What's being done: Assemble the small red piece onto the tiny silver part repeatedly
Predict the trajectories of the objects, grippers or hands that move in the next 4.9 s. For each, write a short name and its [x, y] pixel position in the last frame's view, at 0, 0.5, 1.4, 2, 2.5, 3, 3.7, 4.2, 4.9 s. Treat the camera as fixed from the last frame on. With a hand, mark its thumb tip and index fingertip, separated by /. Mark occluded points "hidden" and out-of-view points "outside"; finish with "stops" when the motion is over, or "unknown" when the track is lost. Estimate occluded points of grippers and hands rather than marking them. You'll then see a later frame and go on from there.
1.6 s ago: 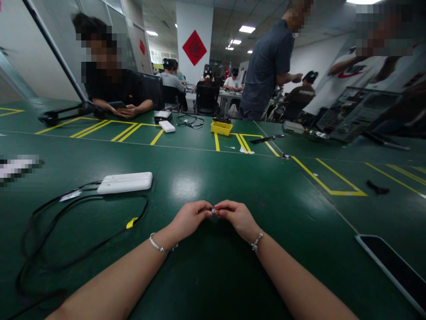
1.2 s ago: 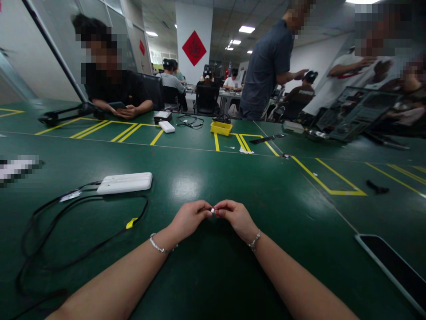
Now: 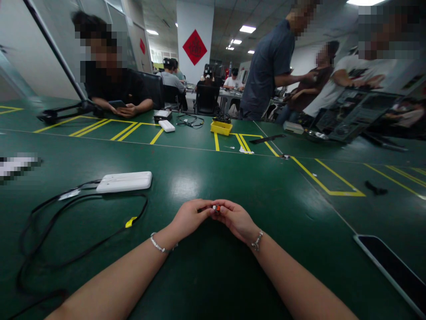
tiny silver part with dark red body: [214, 208] [214, 208] [211, 208] [211, 209] hidden hidden [306, 212] hidden hidden
left hand: [213, 211]/[218, 207] [213, 212]/[217, 207] [212, 212]/[208, 218] [211, 214]/[206, 219] [212, 218]/[211, 219] [211, 215]/[213, 217] [211, 213]/[214, 209] [211, 216]/[214, 214] [211, 215]/[214, 215]
right hand: [220, 208]/[214, 205] [219, 208]/[214, 205] [215, 208]/[215, 208] [216, 212]/[213, 209] [218, 208]/[220, 209] [297, 205]/[301, 208] [221, 212]/[217, 201] [288, 203]/[294, 199] [298, 210]/[297, 211]

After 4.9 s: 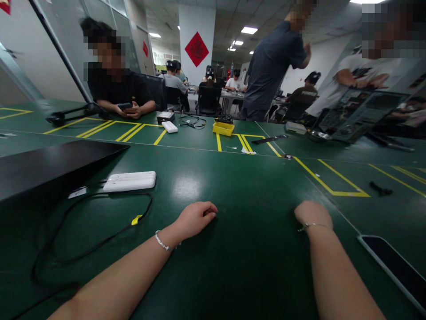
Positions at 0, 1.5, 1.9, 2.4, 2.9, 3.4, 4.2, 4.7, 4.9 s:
tiny silver part with dark red body: hidden [211, 199] [214, 204] [216, 211] [216, 209] [215, 209] [211, 205] [216, 204] [216, 205]
small orange-red cap piece: hidden hidden [228, 203] [221, 209] [220, 207] [219, 207] [214, 202] [219, 204] [219, 206]
left hand: [214, 214]/[217, 213] [211, 202]/[213, 201] [214, 207]/[217, 206] [216, 214]/[218, 215] [217, 212]/[219, 213] [216, 211]/[218, 214] [212, 207]/[216, 207] [217, 209]/[218, 211] [217, 209]/[217, 212]
right hand: [301, 210]/[300, 211] [295, 209]/[292, 209] [230, 209]/[226, 206] [224, 212]/[220, 212] [224, 209]/[220, 207] [222, 209]/[220, 207] [220, 215]/[214, 201] [220, 211]/[216, 200] [221, 212]/[219, 205]

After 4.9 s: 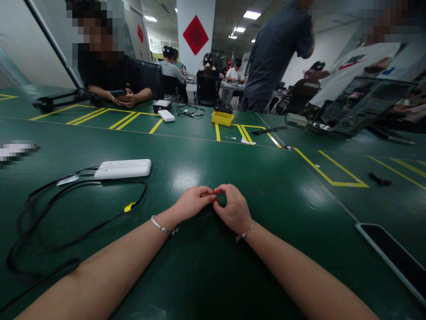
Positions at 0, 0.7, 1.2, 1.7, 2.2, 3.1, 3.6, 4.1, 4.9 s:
tiny silver part with dark red body: [214, 194] [215, 195] hidden hidden hidden hidden [219, 198] [211, 188] [223, 193]
small orange-red cap piece: [216, 192] [218, 193] [249, 197] [276, 199] [299, 202] [299, 202] [299, 202] [276, 199] [229, 194]
left hand: [214, 197]/[214, 200] [215, 198]/[215, 201] [215, 198]/[216, 201] [214, 199]/[217, 199] [213, 199]/[217, 195] [215, 202]/[219, 199] [218, 197]/[221, 194] [213, 191]/[214, 189] [220, 195]/[221, 191]
right hand: [219, 200]/[216, 193] [219, 201]/[217, 194] [218, 202]/[213, 194] [274, 186]/[277, 188] [266, 186]/[269, 182] [295, 194]/[291, 194] [220, 202]/[218, 194] [280, 191]/[279, 187] [229, 196]/[228, 192]

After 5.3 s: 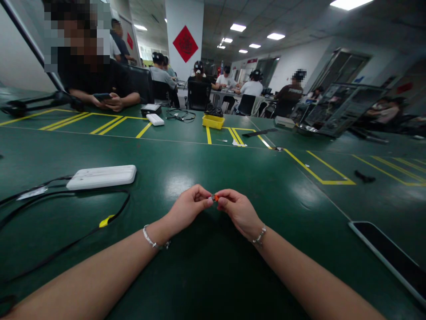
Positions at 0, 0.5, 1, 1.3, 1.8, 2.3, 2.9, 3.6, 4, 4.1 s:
tiny silver part with dark red body: [212, 199] [208, 196] [209, 197] [211, 199] [215, 201] [215, 203] [217, 202] [270, 198] [295, 196] [295, 196]
small orange-red cap piece: [216, 198] [211, 194] [211, 194] [213, 195] [216, 196] [215, 197] hidden hidden [312, 207] [312, 207]
left hand: [214, 202]/[211, 199] [211, 200]/[206, 197] [212, 200]/[205, 196] [215, 201]/[208, 199] [212, 195]/[216, 201] [216, 202]/[216, 202] [215, 209]/[212, 199] [209, 212]/[212, 204] [208, 209]/[212, 196] [206, 209]/[212, 194]
right hand: [218, 200]/[217, 197] [216, 204]/[209, 191] [214, 207]/[209, 190] [213, 209]/[210, 191] [218, 208]/[212, 196] [217, 207]/[210, 195] [223, 199]/[219, 196] [295, 190]/[293, 192] [225, 199]/[221, 191] [212, 213]/[206, 199]

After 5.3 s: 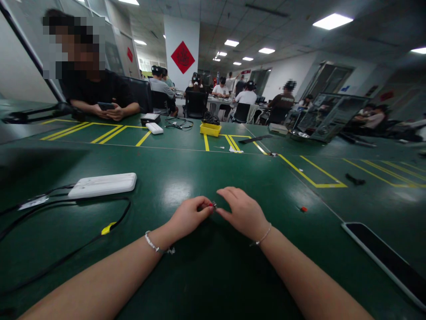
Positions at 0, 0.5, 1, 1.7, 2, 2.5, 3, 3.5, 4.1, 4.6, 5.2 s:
small orange-red cap piece: [304, 209] [267, 206] [223, 202] [219, 204] [218, 206] [216, 204] [215, 200] [212, 193] [216, 197] [213, 201] hidden
left hand: [211, 209]/[212, 210] [208, 204]/[210, 205] [210, 207]/[212, 207] [211, 210]/[213, 210] [211, 211]/[213, 212] [210, 207]/[212, 210] [211, 204]/[211, 210] [210, 199]/[211, 203] [212, 205]/[212, 210] [211, 202]/[212, 208] [212, 211]/[218, 205]
right hand: [225, 205]/[222, 194] [301, 206]/[299, 208] [226, 206]/[224, 204] [223, 207]/[218, 204] [222, 208]/[217, 210] [219, 207]/[215, 204] [219, 204]/[215, 202] [214, 207]/[214, 193] [215, 209]/[213, 195] [216, 211]/[211, 199] [216, 206]/[212, 207]

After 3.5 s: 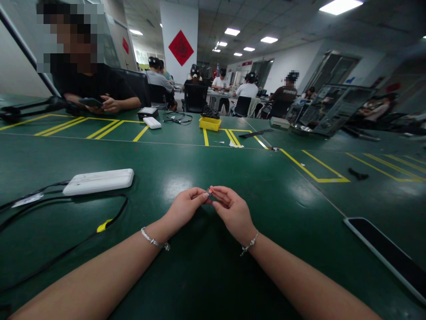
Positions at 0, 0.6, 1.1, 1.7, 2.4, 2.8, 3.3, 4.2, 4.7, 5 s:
tiny silver part with dark red body: [207, 195] [212, 200] [210, 204] hidden hidden hidden [295, 197] [233, 199] [206, 200] [206, 200]
small orange-red cap piece: [210, 190] [214, 194] [212, 198] hidden hidden hidden [303, 203] [303, 203] [273, 202] [253, 202]
left hand: [209, 195]/[210, 199] [212, 202]/[211, 207] [211, 199]/[212, 205] [212, 207]/[217, 202] [203, 203]/[207, 195] [204, 206]/[208, 201] [203, 207]/[208, 199] [211, 214]/[218, 197] [208, 205]/[210, 199] [207, 205]/[211, 199]
right hand: [214, 204]/[213, 190] [214, 206]/[212, 191] [215, 208]/[210, 196] [215, 203]/[212, 203] [276, 186]/[271, 181] [289, 197]/[289, 197] [211, 218]/[206, 201] [227, 200]/[225, 188] [287, 195]/[287, 191] [279, 196]/[277, 196]

